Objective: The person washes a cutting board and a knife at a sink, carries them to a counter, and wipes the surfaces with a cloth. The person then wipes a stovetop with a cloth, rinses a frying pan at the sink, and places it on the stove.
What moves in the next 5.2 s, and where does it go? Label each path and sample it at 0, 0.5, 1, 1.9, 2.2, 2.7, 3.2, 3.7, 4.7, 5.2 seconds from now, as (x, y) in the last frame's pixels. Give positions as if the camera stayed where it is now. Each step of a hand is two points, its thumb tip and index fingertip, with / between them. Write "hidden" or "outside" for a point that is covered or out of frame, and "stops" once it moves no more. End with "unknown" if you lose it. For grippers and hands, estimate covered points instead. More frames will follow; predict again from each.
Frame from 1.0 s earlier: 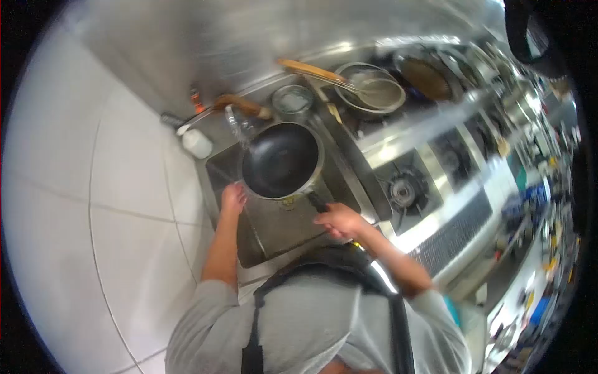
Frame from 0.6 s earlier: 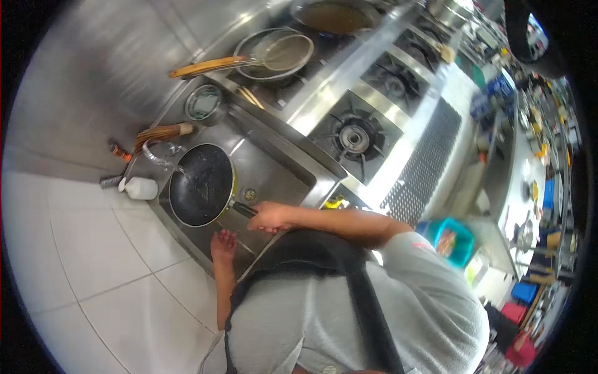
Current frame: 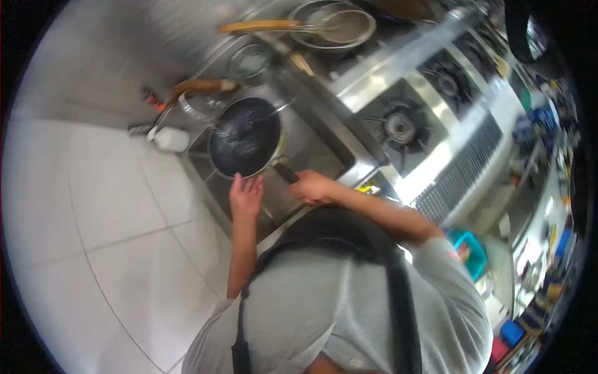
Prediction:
black frying pan: (246, 138) (247, 138) (243, 141) (235, 143) (234, 144) (242, 141) (236, 143) (235, 144) (238, 144) (242, 141)
left hand: (234, 175)/(246, 174) (243, 171)/(248, 170) (239, 175)/(242, 171) (232, 175)/(238, 173) (233, 177)/(236, 174) (240, 177)/(239, 175) (237, 177)/(233, 178) (236, 178)/(232, 179) (238, 178)/(235, 179) (240, 176)/(238, 178)
right hand: (286, 194)/(293, 191) (286, 194)/(291, 193) (310, 180)/(314, 189) (404, 256)/(402, 261) (406, 236)/(404, 238) (403, 254)/(401, 252) (401, 250)/(401, 247) (403, 246)/(401, 247) (392, 239)/(389, 238) (271, 178)/(278, 178)

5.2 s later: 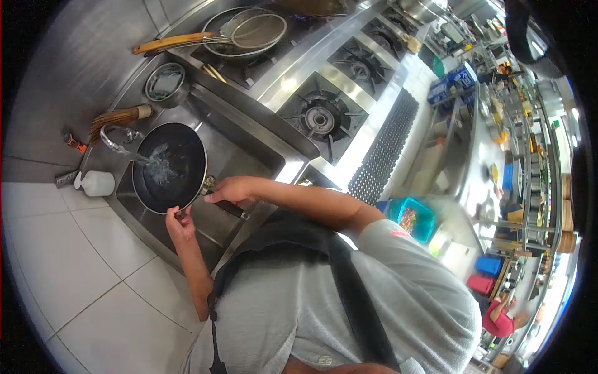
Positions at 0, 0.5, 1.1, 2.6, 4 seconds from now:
black frying pan: (170, 168) (169, 172) (166, 170) (351, 98) (365, 119)
left hand: (175, 206)/(173, 209) (179, 208)/(174, 208) (178, 205)/(172, 204) (191, 180)/(182, 167) (315, 252)/(308, 248)
right hand: (210, 199)/(215, 198) (206, 210)/(216, 209) (211, 207)/(219, 202) (365, 167)/(371, 168) (377, 159)/(371, 158)

